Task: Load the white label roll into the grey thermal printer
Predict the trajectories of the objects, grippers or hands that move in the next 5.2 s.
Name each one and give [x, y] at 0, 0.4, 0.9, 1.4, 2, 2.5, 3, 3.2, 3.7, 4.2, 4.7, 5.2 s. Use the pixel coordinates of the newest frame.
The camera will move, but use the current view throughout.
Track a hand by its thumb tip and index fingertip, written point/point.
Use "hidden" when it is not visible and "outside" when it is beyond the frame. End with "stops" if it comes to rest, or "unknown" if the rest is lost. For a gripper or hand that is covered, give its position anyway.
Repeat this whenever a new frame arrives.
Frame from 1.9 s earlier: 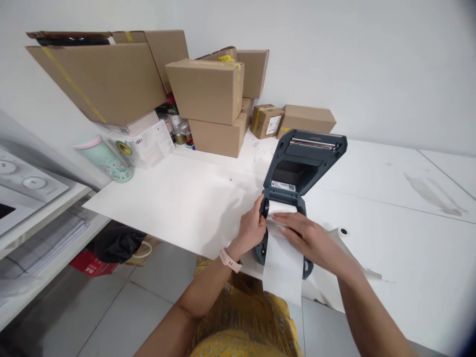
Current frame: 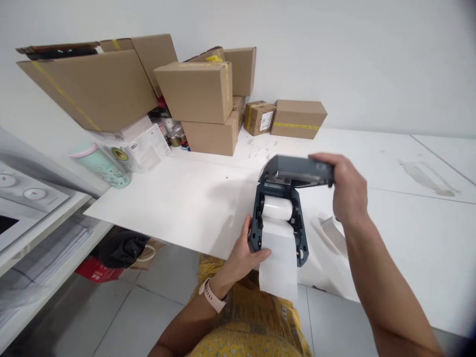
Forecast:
grey thermal printer: [283, 210] [281, 218] [282, 220] [282, 220] [281, 221] [282, 220] [282, 220] [283, 221] [288, 216] [284, 202] stops
left hand: [272, 249]/[248, 214] [267, 248]/[245, 214] [268, 231]/[256, 211] [261, 241]/[250, 222] [284, 273]/[274, 296] [268, 266]/[263, 287] [247, 245]/[248, 231] [254, 246]/[250, 223] [255, 237]/[252, 211] [260, 224]/[255, 209] [258, 213]/[257, 196] [256, 213]/[259, 199]
right hand: [338, 163]/[311, 158] [302, 254]/[295, 237] [297, 241]/[311, 219] [298, 241]/[312, 218] [299, 244]/[294, 228] [295, 241]/[282, 235] [309, 253]/[309, 229] [312, 258]/[312, 229] [320, 252]/[321, 217] [331, 140]/[331, 123] [316, 150]/[345, 119] [274, 212]/[269, 197]

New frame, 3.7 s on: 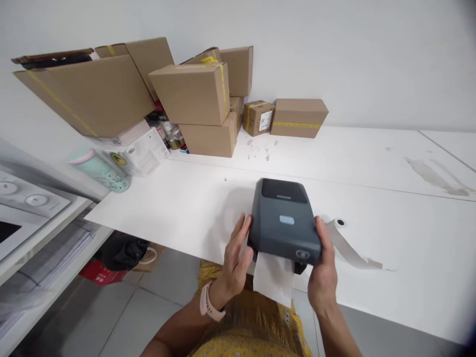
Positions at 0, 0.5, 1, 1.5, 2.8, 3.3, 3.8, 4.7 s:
grey thermal printer: [284, 221] [280, 206] [281, 203] stops
wide white label roll: [276, 212] [276, 212] [276, 212] [273, 209] [309, 203] stops
narrow white paper roll: [338, 226] [338, 226] [338, 226] [338, 226] [338, 226] [328, 234] [307, 227] [276, 217]
left hand: [250, 244]/[248, 216] [257, 229]/[253, 213] [256, 217]/[255, 199] [254, 216]/[257, 201] [253, 216]/[258, 202] [253, 216]/[257, 203] [253, 216]/[258, 201] [255, 216]/[256, 198]
right hand: [318, 260]/[320, 222] [328, 142]/[328, 123] [312, 152]/[342, 118] [272, 216]/[267, 200] [339, 218]/[328, 205] [313, 241]/[307, 231] unknown

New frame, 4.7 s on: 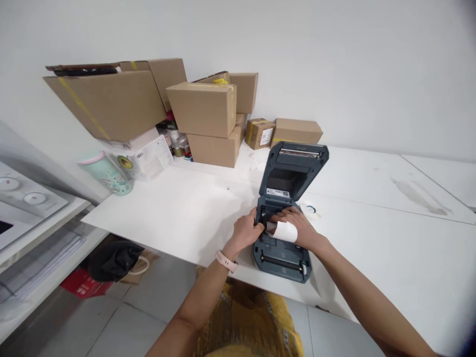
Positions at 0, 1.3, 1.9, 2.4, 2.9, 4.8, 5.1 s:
grey thermal printer: [284, 210] [284, 210] [283, 209] [284, 210] [283, 210] [284, 234] [283, 233]
left hand: [259, 225]/[259, 208] [261, 224]/[260, 208] [261, 224]/[261, 209] [263, 224]/[262, 209] [267, 225]/[261, 210] [273, 256]/[248, 230] unknown
right hand: [274, 226]/[273, 225] [270, 242]/[273, 236] [277, 254]/[271, 243] [277, 263]/[273, 251] [277, 263]/[273, 251] [298, 247]/[311, 221] [299, 247]/[312, 224]

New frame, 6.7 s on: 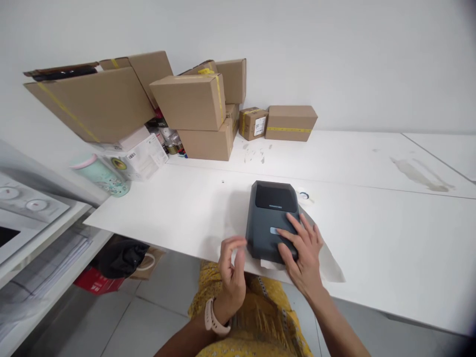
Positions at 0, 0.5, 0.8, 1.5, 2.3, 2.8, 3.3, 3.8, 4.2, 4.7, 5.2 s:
grey thermal printer: [274, 221] [277, 213] [275, 202] [276, 199] [275, 201] [276, 200] [276, 200] [274, 202] [274, 195] [273, 197] [275, 202]
wide white label roll: [304, 199] [304, 199] [304, 199] [304, 199] [304, 199] [304, 199] [303, 201] [282, 205] [264, 209] [265, 209] [268, 214]
narrow white paper roll: hidden hidden [269, 215] [268, 213] [368, 201] [321, 227] stops
left hand: [240, 251]/[247, 250] [245, 220]/[246, 200] [252, 219]/[249, 205] [258, 215]/[252, 194] [252, 214]/[253, 192] [252, 214]/[256, 195] [251, 214]/[253, 192] [251, 216]/[251, 191] [250, 215]/[250, 192] [250, 215]/[252, 193] [251, 215]/[253, 194]
right hand: [281, 244]/[278, 236] [311, 221]/[312, 182] [306, 128]/[310, 111] [274, 208]/[271, 210] [356, 209]/[359, 193] [322, 228]/[323, 217] [301, 207]/[299, 189] unknown

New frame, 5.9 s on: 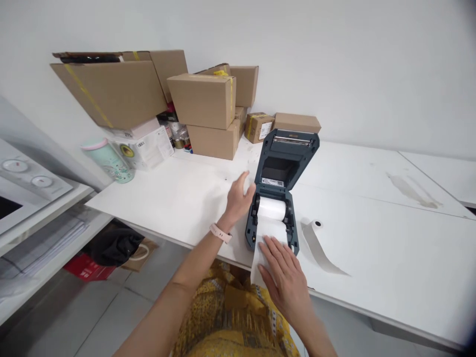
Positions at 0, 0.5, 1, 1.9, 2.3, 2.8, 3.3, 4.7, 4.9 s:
grey thermal printer: [277, 198] [276, 195] [280, 212] [274, 217] [274, 214] [274, 214] [274, 214] hidden [277, 199]
left hand: [252, 184]/[250, 171] [264, 128]/[285, 134] [262, 215]/[274, 211] [264, 227]/[252, 203] [262, 272]/[262, 274] [270, 268]/[271, 284] [238, 243]/[243, 250] [248, 208]/[248, 189] [257, 204]/[252, 190]
right hand: [264, 264]/[260, 244] [267, 269]/[259, 251] [269, 283]/[261, 273] [292, 231]/[307, 214] [289, 236]/[274, 226] [286, 236]/[274, 227] [282, 234]/[274, 222] unknown

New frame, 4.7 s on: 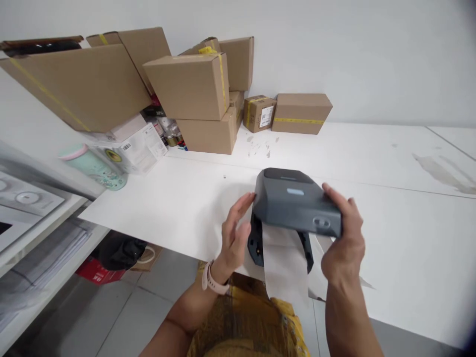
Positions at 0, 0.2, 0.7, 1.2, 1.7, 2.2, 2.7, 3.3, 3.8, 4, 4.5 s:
wide white label roll: hidden [278, 212] [278, 212] [273, 210] [341, 191] [315, 196] [311, 196] stops
narrow white paper roll: [332, 231] [332, 231] [332, 231] [332, 231] [332, 231] [332, 231] [346, 230] [274, 216] [269, 216] stops
left hand: [247, 222]/[246, 197] [259, 211]/[252, 192] [257, 215]/[255, 202] [253, 216]/[257, 211] [253, 215]/[258, 210] [254, 215]/[257, 210] [254, 215]/[258, 209] [255, 214]/[257, 206] [256, 216]/[255, 203] stops

